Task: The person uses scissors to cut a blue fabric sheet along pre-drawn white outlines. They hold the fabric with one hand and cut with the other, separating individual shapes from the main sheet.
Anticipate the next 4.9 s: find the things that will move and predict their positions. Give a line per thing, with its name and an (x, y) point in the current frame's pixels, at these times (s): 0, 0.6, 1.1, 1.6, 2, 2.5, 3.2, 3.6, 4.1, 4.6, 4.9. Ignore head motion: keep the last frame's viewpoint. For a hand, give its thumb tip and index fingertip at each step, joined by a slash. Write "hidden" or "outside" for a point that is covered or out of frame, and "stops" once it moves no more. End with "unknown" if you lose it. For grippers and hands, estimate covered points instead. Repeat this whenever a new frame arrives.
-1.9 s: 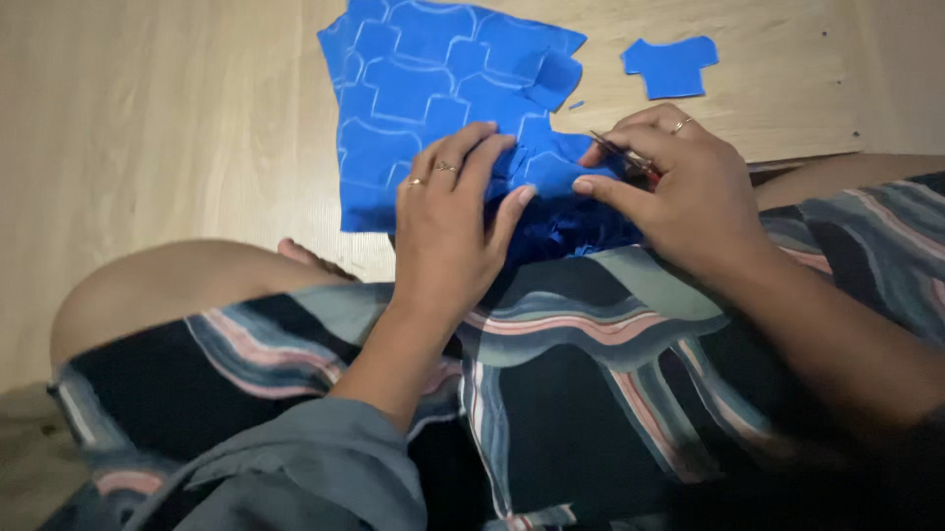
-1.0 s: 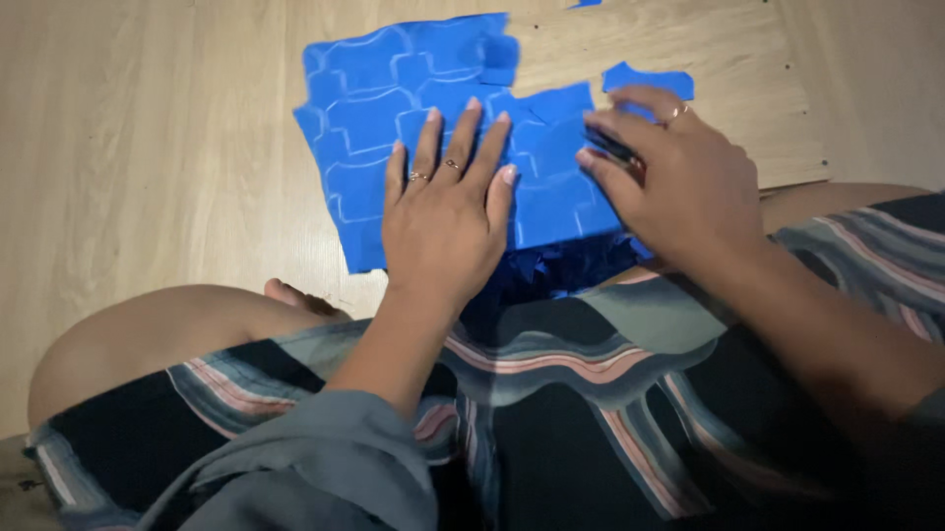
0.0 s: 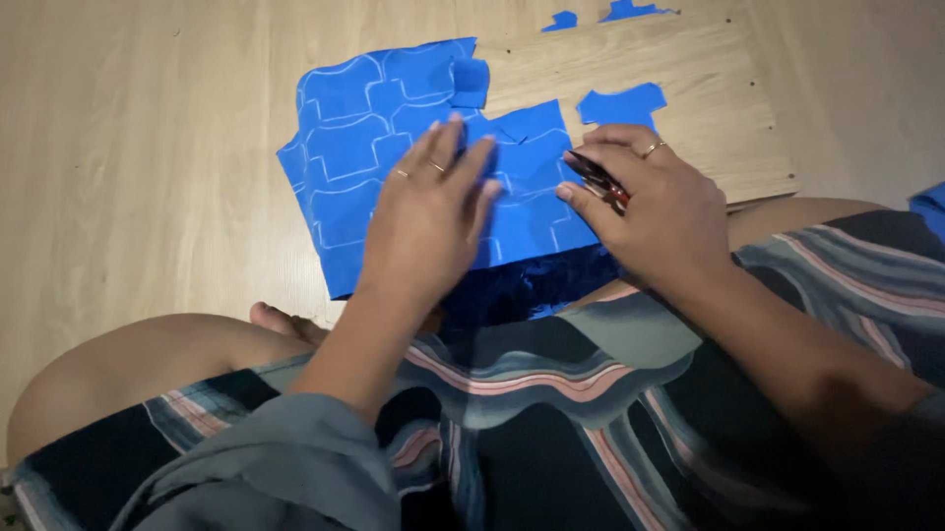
blue fabric sheet with white outlines: (413, 155) (435, 162) (435, 162) (435, 162) (435, 162) (426, 160) (424, 158) (433, 159) (428, 163) stops
red-handled thread snips: (598, 180) (597, 180) (596, 182) (596, 178) (596, 178) (635, 162) (573, 269) (557, 267) (538, 255) (523, 235) (525, 237)
small blue fabric scrap: (470, 83) (487, 81) (530, 112) (551, 238) hidden hidden hidden hidden hidden hidden hidden
left hand: (494, 186)/(489, 139) (475, 109)/(458, 87) (521, 129)/(497, 128) (536, 216)/(497, 225) (506, 212)/(495, 219) (500, 181)/(483, 118) (481, 148)/(455, 92) (475, 176)/(445, 117) stops
right hand: (564, 190)/(575, 155) (565, 193)/(578, 154) (566, 191)/(576, 155) (565, 187)/(576, 151) (565, 189)/(574, 152) (575, 165)/(613, 150) (562, 234)/(534, 290) (549, 235)/(525, 288) (531, 218)/(532, 271) stops

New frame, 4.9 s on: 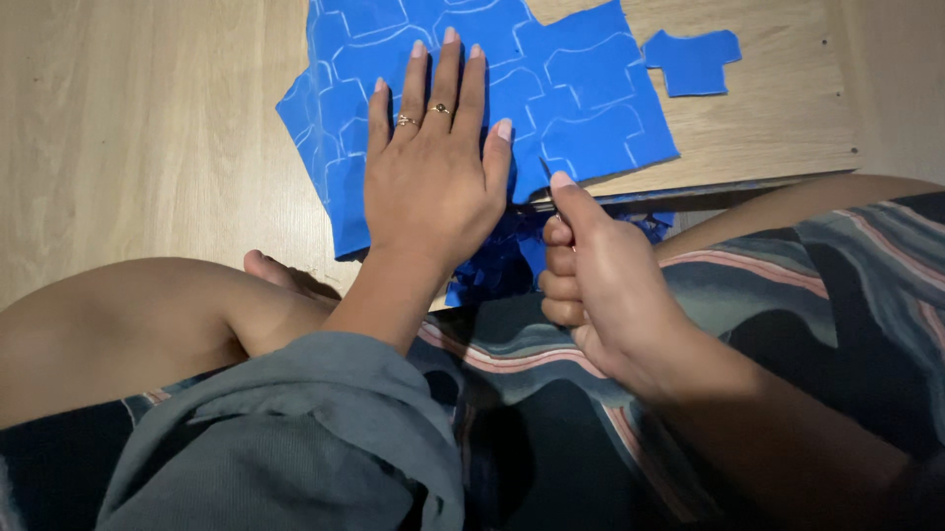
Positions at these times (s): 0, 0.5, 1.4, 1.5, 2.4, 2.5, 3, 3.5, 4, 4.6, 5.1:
blue fabric sheet with white outlines: (455, 96) (454, 99) (456, 97) (457, 96) (463, 87) (469, 83) (482, 80) (477, 75) stops
red-handled thread snips: (557, 195) (558, 201) (556, 197) (559, 201) (564, 209) (598, 209) (697, 160) (658, 130) (649, 132) (650, 129) (640, 129)
left hand: (504, 124)/(478, 49) (502, 123)/(477, 47) (506, 124)/(483, 51) (507, 126)/(482, 51) (506, 129)/(490, 51) (486, 135)/(488, 53) (588, 180)/(470, 52) (608, 176)/(466, 48) (607, 178)/(463, 49) (629, 171)/(481, 51) (629, 171)/(481, 53)
right hand: (560, 174)/(565, 238) (562, 185)/(570, 242) (558, 173)/(568, 231) (559, 172)/(570, 230) (554, 177)/(572, 236) (587, 175)/(603, 241) (686, 122)/(724, 201) (640, 121)/(727, 140) (636, 124)/(729, 138) (632, 120)/(721, 137) (614, 120)/(714, 130)

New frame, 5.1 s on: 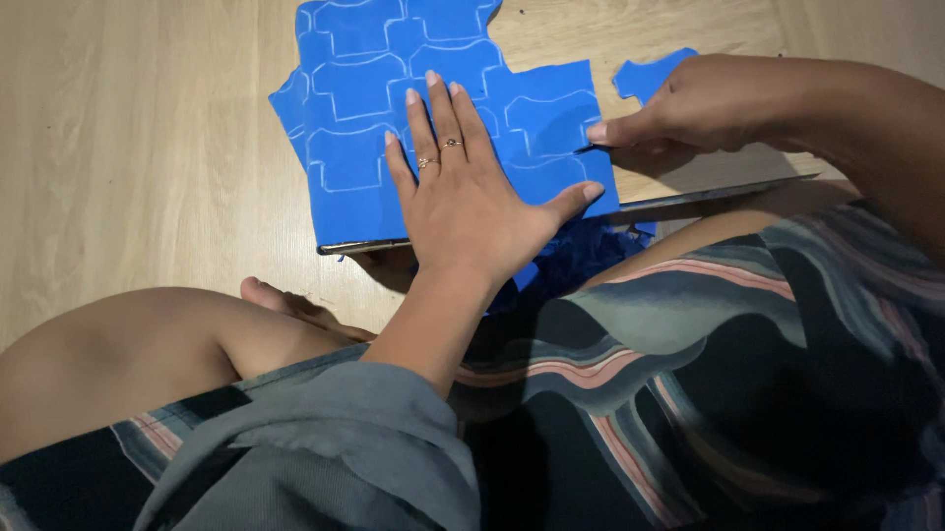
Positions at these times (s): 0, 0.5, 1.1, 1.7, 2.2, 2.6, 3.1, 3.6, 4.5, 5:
red-handled thread snips: (608, 146) (611, 146) (612, 147) (600, 148) (587, 149) (578, 152) (565, 157) (561, 158) (544, 158) (546, 162)
left hand: (600, 186)/(453, 83) (600, 186)/(455, 83) (597, 187)/(453, 82) (599, 187)/(453, 84) (598, 186)/(453, 83) (599, 186)/(452, 84) (598, 187)/(452, 86) (593, 177)/(452, 82) (543, 185)/(442, 86) (544, 186)/(433, 88)
right hand: (583, 139)/(677, 144) (586, 140)/(678, 144) (596, 136)/(660, 144) (576, 137)/(649, 162) (570, 140)/(637, 165) (560, 147)/(606, 169) (543, 151)/(609, 173) (536, 149)/(617, 180) (513, 143)/(603, 175) (517, 150)/(602, 181)

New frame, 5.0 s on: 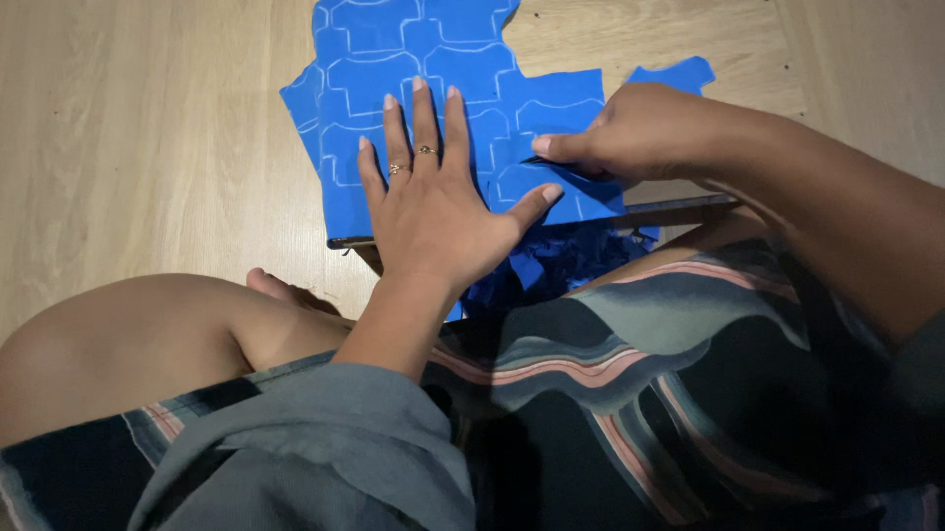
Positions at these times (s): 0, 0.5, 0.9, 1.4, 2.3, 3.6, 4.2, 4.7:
red-handled thread snips: (558, 162) (545, 159) (547, 156) (547, 156) (514, 165) (503, 179) (617, 130) (588, 144)
rectangular blue fabric piece with one shirt outline: hidden hidden hidden hidden hidden hidden (572, 194) (548, 186)
left hand: (556, 186)/(449, 86) (559, 189)/(445, 84) (559, 189)/(445, 85) (560, 195)/(446, 84) (562, 201)/(454, 89) (567, 207)/(453, 85) (545, 147)/(524, 147) (527, 170)/(520, 126)
right hand: (530, 150)/(612, 182) (517, 143)/(599, 183) (518, 146)/(600, 164) (522, 145)/(590, 159) (500, 165)/(582, 146) (492, 177)/(574, 161) (566, 181)/(602, 147) (563, 161)/(571, 150)

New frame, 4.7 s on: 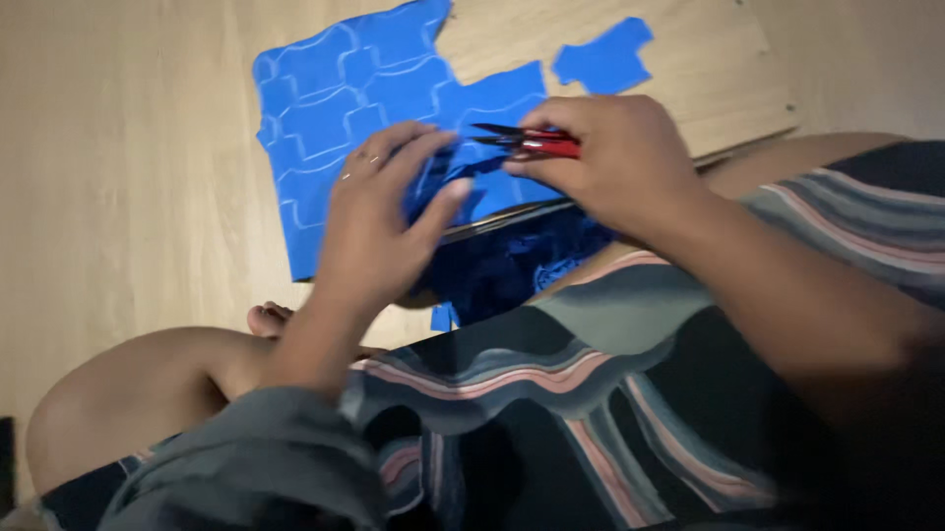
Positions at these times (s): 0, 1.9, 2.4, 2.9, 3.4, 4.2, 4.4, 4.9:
blue fabric sheet with white outlines: (376, 118) (355, 115) stops
red-handled thread snips: (532, 142) (590, 111) (604, 110) (596, 124) (584, 114) (531, 150) (530, 158) (533, 144)
rectangular blue fabric piece with one shirt outline: (495, 192) (549, 150) (563, 149) (554, 161) (533, 162) (488, 178) (483, 183) (478, 171)
right hand: (507, 164)/(517, 150) (580, 132)/(580, 107) (597, 131)/(598, 109) (586, 144)/(583, 120) (568, 143)/(563, 114) (509, 173)/(519, 135) (505, 179)/(517, 145) (494, 174)/(541, 140)

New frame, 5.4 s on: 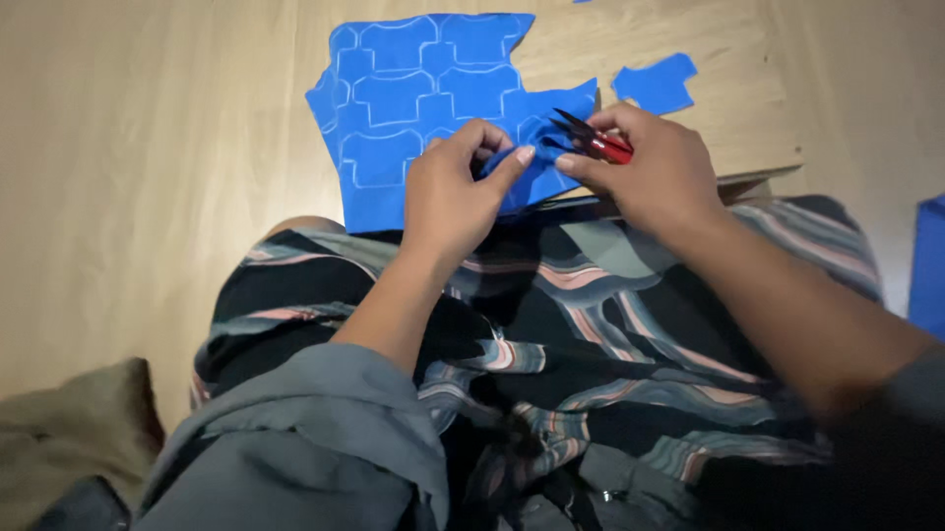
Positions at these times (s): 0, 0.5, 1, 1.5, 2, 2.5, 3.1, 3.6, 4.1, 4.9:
red-handled thread snips: (595, 140) (602, 141) (615, 114) (597, 124) (598, 119) (604, 117) (609, 109) (601, 128) (595, 153) (654, 199)
rectangular blue fabric piece with one shirt outline: (537, 170) (545, 171) (542, 180) (551, 170) (553, 167) (557, 165) (571, 164) (563, 163) (558, 182) (563, 155)
left hand: (527, 154)/(511, 161) (520, 150)/(531, 148) (535, 151)/(537, 151) (536, 150)/(534, 151) (535, 150)/(533, 154) (544, 157)/(533, 160) (554, 157)/(547, 164) (539, 161)/(537, 162) (542, 173)/(537, 174) (541, 154)/(536, 154)
right hand: (561, 164)/(586, 130) (562, 162)/(582, 134) (585, 123)/(592, 118) (569, 150)/(578, 145) (576, 131)/(579, 150) (567, 132)/(584, 160) (582, 125)/(592, 153) (577, 134)/(590, 164) (576, 156)/(592, 175) (634, 160)/(624, 197)

